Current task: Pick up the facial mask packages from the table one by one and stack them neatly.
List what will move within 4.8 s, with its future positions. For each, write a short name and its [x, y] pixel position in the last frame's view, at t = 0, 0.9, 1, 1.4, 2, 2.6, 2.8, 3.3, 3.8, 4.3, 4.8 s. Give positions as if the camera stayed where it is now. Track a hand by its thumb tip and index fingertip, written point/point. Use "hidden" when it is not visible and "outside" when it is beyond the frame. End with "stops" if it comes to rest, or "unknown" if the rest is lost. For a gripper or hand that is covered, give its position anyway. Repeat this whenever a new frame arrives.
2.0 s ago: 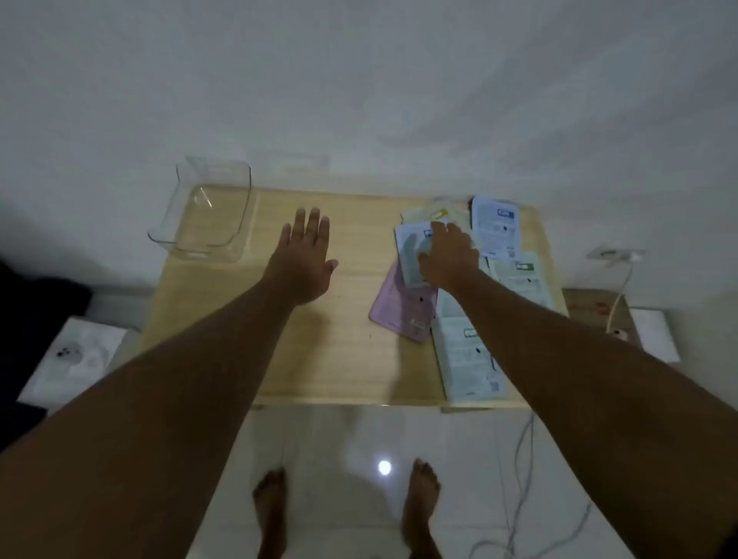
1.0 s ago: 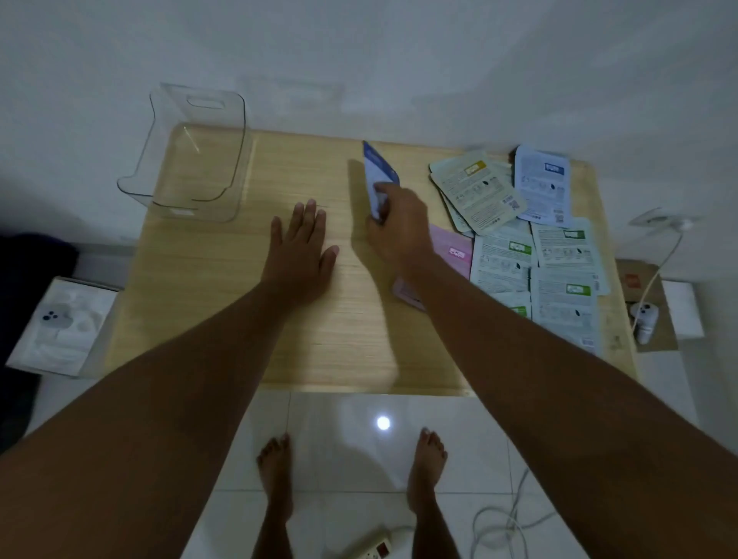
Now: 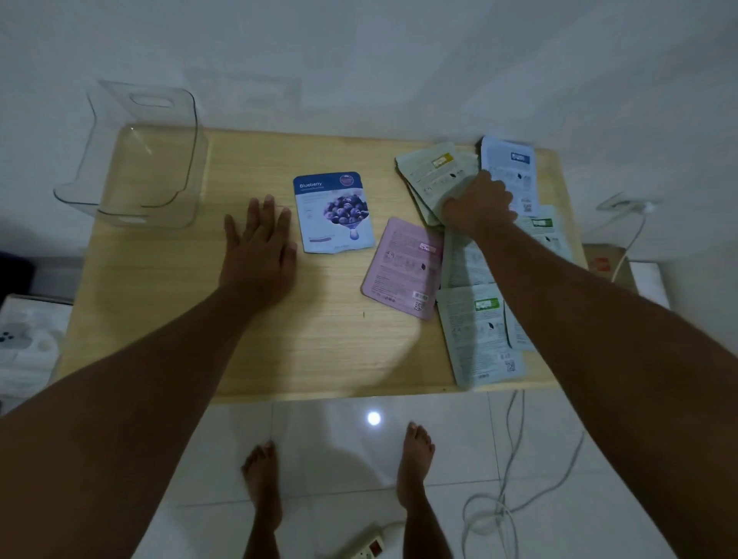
yellow honey mask packet: [439, 180] [325, 203] [327, 205] [331, 210] [331, 210] hidden hidden hidden hidden hidden hidden
green olive mask packet: hidden [436, 182] [436, 182] [436, 182] [432, 174] [323, 206] [328, 208] [334, 212] stops
blue blueberry mask packet: [510, 173] [510, 173] [510, 173] [510, 173] [510, 173] [510, 173] [510, 173] [510, 173] [509, 177] [495, 151] [327, 198]
right hand: [448, 199]/[480, 182] [310, 237]/[322, 227] [301, 242]/[321, 229] [396, 179]/[419, 160] [434, 185]/[456, 175] [313, 231]/[321, 213] [303, 224]/[317, 220] [460, 219]/[474, 205] [484, 201]/[534, 191] [505, 159]/[503, 155] [316, 213]/[332, 199]

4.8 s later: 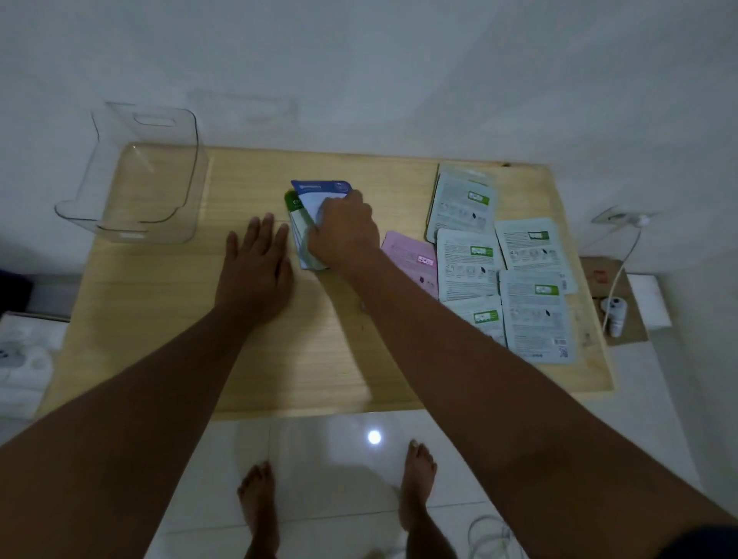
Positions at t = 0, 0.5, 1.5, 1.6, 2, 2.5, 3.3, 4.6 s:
green cucumber mask packet: [464, 204] [464, 204] [459, 208] [460, 196] [410, 170] [323, 218] [333, 215] hidden
yellow honey mask packet: hidden hidden hidden hidden hidden [455, 200] [462, 197] [332, 217]
right hand: [313, 227]/[329, 213] [418, 195]/[443, 181] [477, 201]/[485, 205] [485, 182]/[485, 190] [413, 158]/[413, 160] [313, 205]/[324, 192] [435, 210]/[490, 196] [318, 229]/[328, 212]

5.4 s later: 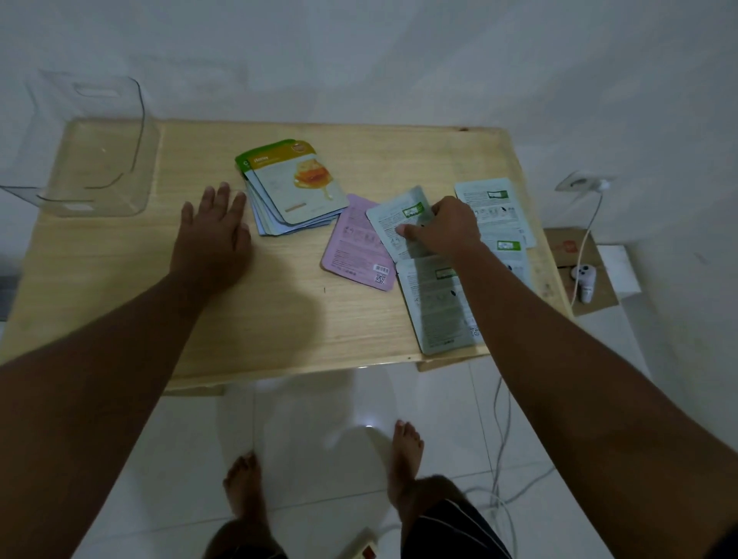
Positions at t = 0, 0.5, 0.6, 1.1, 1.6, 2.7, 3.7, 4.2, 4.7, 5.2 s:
green aloe vera mask packet: [408, 227] [411, 182] [395, 168] [306, 180] [303, 186] [303, 186] hidden hidden hidden hidden
pink pomegranate mask packet: [361, 244] [361, 244] [361, 244] [361, 244] [361, 244] [396, 185] [288, 192] stops
green aloe vera mask packet: [438, 304] [438, 304] [438, 304] [438, 304] [438, 304] [438, 304] [438, 304] [438, 304] [444, 319] [430, 248]
right hand: [391, 227]/[425, 224] [431, 158]/[438, 144] [408, 139]/[420, 118] [273, 171]/[278, 166] [327, 177]/[344, 164] [407, 171]/[407, 187] [281, 173]/[304, 186] [413, 277]/[434, 245] [413, 315]/[456, 288] [430, 215]/[432, 218]

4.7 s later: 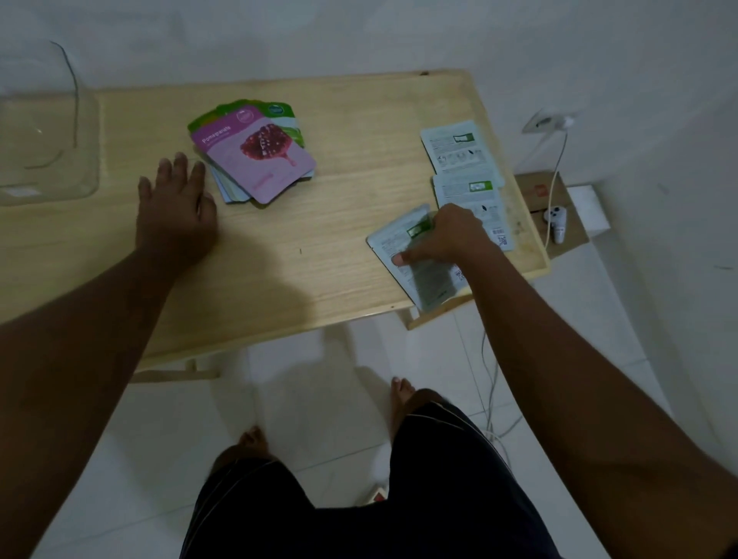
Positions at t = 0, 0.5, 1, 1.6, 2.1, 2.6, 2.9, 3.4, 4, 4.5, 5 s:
green aloe vera mask packet: [417, 257] [397, 190] [260, 122] [267, 98] [246, 156] [258, 155] [258, 155] [258, 155] [258, 155] hidden hidden
green olive mask packet: [460, 153] [460, 153] [460, 153] [460, 153] [460, 153] [460, 153] [460, 153] [450, 150] [409, 76] [252, 132] [253, 146]
right hand: [391, 265]/[430, 234] [396, 161]/[399, 165] [270, 99]/[277, 111] [265, 74]/[271, 75] [190, 133]/[224, 132] [358, 125]/[378, 109] [449, 152]/[470, 136] [467, 153]/[479, 162] [421, 69]/[430, 74] [228, 134]/[244, 120] [234, 162]/[252, 138]

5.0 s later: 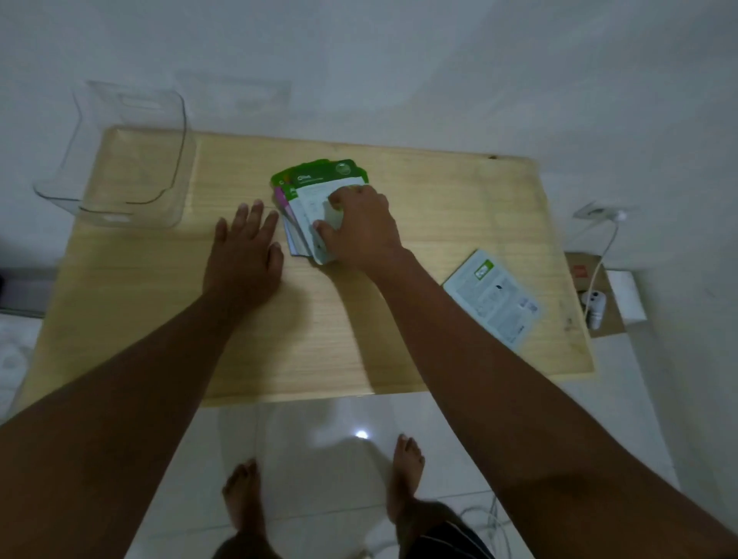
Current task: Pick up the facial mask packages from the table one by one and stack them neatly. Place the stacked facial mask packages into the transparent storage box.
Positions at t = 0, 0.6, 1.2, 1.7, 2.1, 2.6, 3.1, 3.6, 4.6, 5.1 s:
green cucumber mask packet: [492, 299] [497, 297] [492, 293] [411, 204] [343, 210] [343, 211] [345, 210] [332, 215] [137, 83] [111, 110]
left hand: [275, 250]/[270, 219] [280, 246]/[271, 214] [281, 245]/[274, 215] [278, 246]/[273, 218] [278, 246]/[274, 215] [275, 245]/[272, 217] [319, 202]/[292, 229] [322, 212]/[312, 212] [108, 75]/[125, 78] [96, 113]/[83, 76]
right hand: [316, 223]/[334, 200] [481, 300]/[508, 268] [490, 277]/[503, 274] [421, 186]/[413, 194] [321, 200]/[331, 196] [348, 164]/[371, 156] [342, 215]/[372, 220] [324, 227]/[344, 224] [155, 104]/[156, 79] [123, 125]/[157, 87]

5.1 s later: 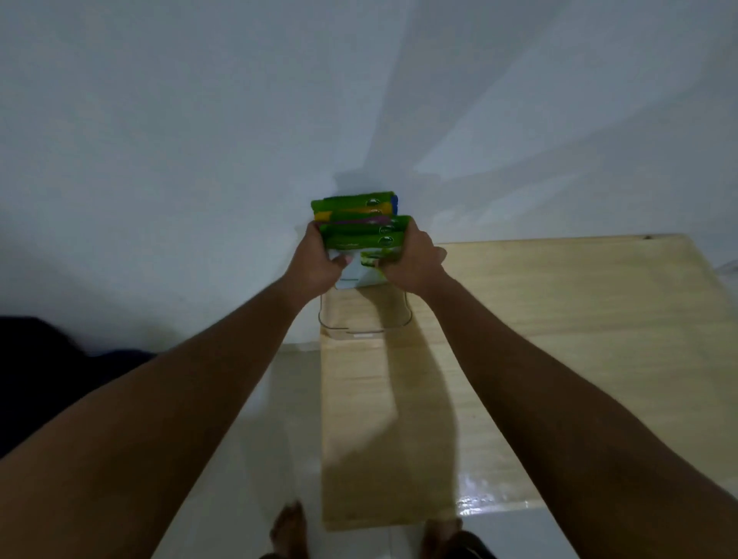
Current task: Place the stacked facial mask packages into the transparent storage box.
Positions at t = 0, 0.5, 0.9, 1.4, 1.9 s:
right hand: [369, 262]/[388, 228] [365, 255]/[384, 221] [374, 258]/[391, 227] [378, 250]/[385, 216] [376, 250]/[386, 215]

